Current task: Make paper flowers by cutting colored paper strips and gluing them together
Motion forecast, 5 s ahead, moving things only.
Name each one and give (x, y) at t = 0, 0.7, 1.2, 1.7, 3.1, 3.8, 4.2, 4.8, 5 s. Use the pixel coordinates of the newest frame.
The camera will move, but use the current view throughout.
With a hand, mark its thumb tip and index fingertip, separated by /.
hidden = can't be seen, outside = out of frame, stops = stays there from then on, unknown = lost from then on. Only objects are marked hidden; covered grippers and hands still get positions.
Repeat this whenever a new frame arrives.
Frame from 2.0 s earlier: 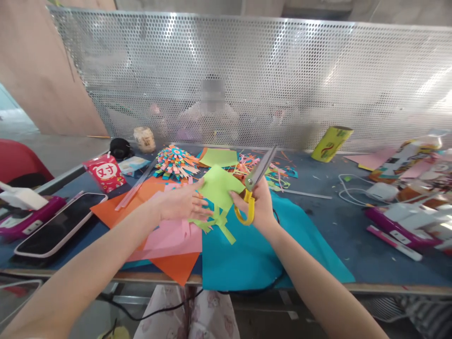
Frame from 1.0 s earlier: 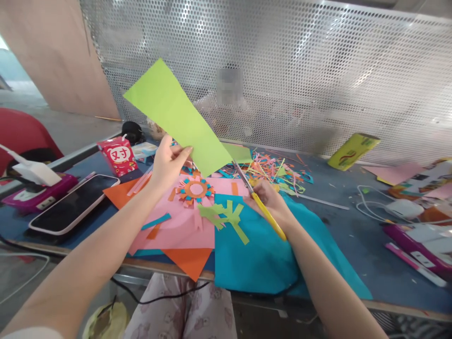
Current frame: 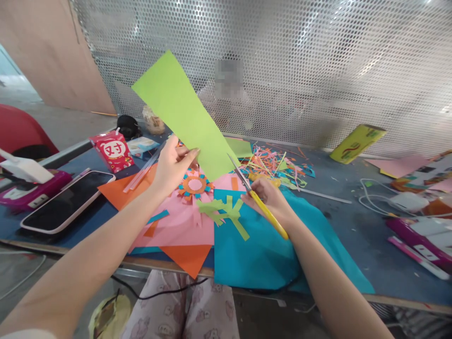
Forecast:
long green paper sheet: (186, 115) (194, 127) (194, 125) (194, 123) (208, 139) (215, 145) (218, 151) (195, 129) (203, 131)
left hand: (200, 150)/(193, 138) (201, 151)/(195, 139) (201, 151)/(195, 140) (203, 154)/(194, 146) (210, 162)/(205, 151) (217, 167)/(206, 159) (221, 169)/(212, 160) (191, 143)/(192, 141) (190, 143)/(193, 145)

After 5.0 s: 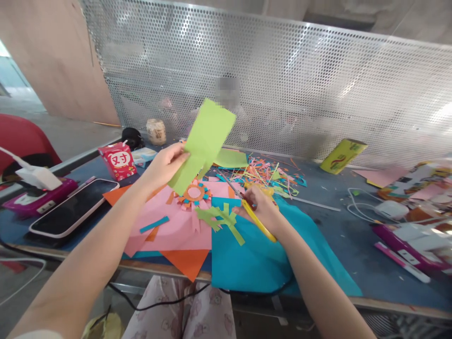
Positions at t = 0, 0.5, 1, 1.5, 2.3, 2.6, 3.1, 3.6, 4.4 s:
long green paper sheet: (203, 145) (220, 167) (219, 165) (220, 165) (168, 170) (160, 185) (146, 196) stops
small green paper strip: hidden hidden hidden hidden (199, 220) (199, 220) (206, 212) (198, 172) (213, 166)
left hand: (191, 154)/(194, 155) (204, 171)/(209, 170) (205, 168)/(206, 171) (206, 167)/(203, 173) (159, 171)/(159, 167) (163, 196)/(164, 181) (191, 216)/(198, 210) (210, 186)/(201, 183) (228, 181)/(211, 175)
right hand: (233, 210)/(246, 201) (231, 217)/(243, 206) (230, 219)/(242, 206) (230, 218)/(244, 207) (233, 212)/(245, 205) (233, 208)/(246, 202) (233, 207)/(246, 201) (232, 211)/(244, 203) (232, 212)/(245, 206)

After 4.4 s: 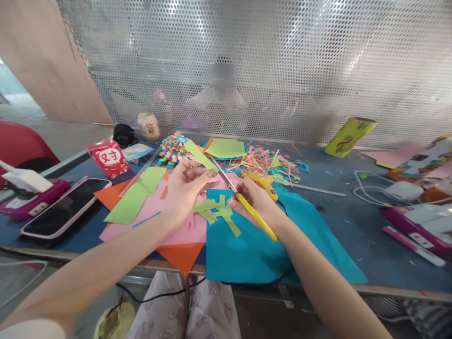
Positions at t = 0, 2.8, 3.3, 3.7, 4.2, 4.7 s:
small green paper strip: (201, 156) (202, 182) (203, 194) (200, 190) stops
yellow hot glue gun: (262, 182) (258, 178) (261, 180) (261, 177) (272, 160) (275, 163)
left hand: (216, 171)/(200, 166) (194, 179)/(195, 178) (196, 190)/(200, 189) stops
right hand: (225, 204)/(240, 197) (254, 182)/(267, 184) (266, 187)/(269, 191) (270, 186)/(271, 183) (279, 174)/(282, 164) (279, 176)/(282, 169)

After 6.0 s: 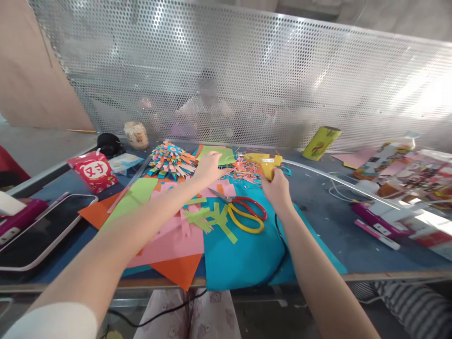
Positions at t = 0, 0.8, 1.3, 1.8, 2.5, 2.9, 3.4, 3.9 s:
yellow hot glue gun: (266, 163) (265, 164) (262, 164) (261, 165) (244, 172) (245, 171) (243, 173) (278, 163)
left hand: (231, 170)/(223, 156) (246, 161)/(237, 170) (237, 161)/(237, 170) (223, 175)/(225, 182) (217, 171)/(218, 174) (215, 172)/(217, 176) (207, 163)/(207, 166) unknown
right hand: (262, 175)/(265, 173) (261, 175)/(265, 175) (258, 176)/(262, 177) (256, 178)/(260, 176) (242, 186)/(248, 183) (242, 186)/(247, 184) (241, 187)/(246, 184) (272, 175)/(277, 171)

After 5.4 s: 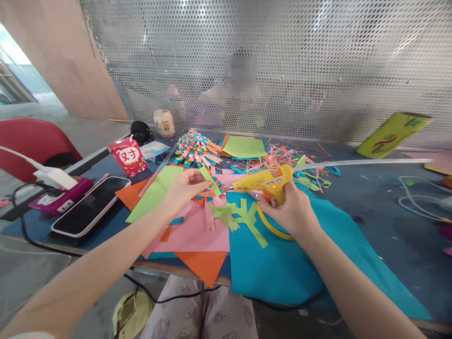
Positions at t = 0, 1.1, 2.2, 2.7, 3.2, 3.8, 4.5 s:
small green paper strip: (210, 182) (206, 178) (207, 180) (209, 181) (196, 172) (168, 149) (160, 151)
yellow hot glue gun: (270, 181) (261, 186) (260, 186) (268, 176) (289, 181) (291, 190) (291, 190)
left hand: (213, 182)/(207, 178) (210, 179)/(202, 177) (211, 181)/(204, 179) (215, 182)/(206, 180) (201, 173)/(197, 169) (180, 152)/(173, 151) (175, 154)/(170, 153)
right hand: (261, 195)/(273, 191) (258, 198)/(267, 197) (257, 199)/(264, 195) (264, 192)/(274, 188) (286, 187)/(297, 188) (239, 172)/(232, 173) unknown

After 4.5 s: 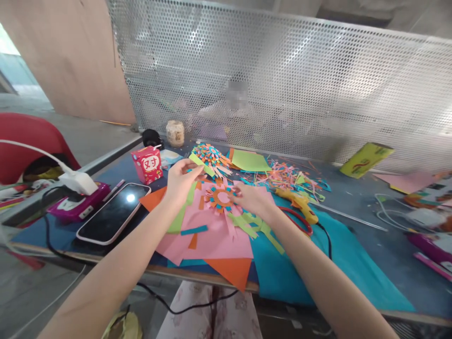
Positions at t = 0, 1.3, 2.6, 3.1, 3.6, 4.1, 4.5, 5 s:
small green paper strip: (202, 165) (201, 167) (195, 165) (202, 170) (219, 179) stops
round pink, orange and blue paper flower: hidden (217, 201) (242, 170) (239, 191) (237, 199) stops
left hand: (206, 166)/(198, 165) (206, 169)/(197, 167) (198, 163)/(190, 162) (206, 167)/(196, 169) (221, 177)/(211, 176) (222, 179)/(212, 174) (224, 182)/(216, 175) (225, 183)/(218, 177)

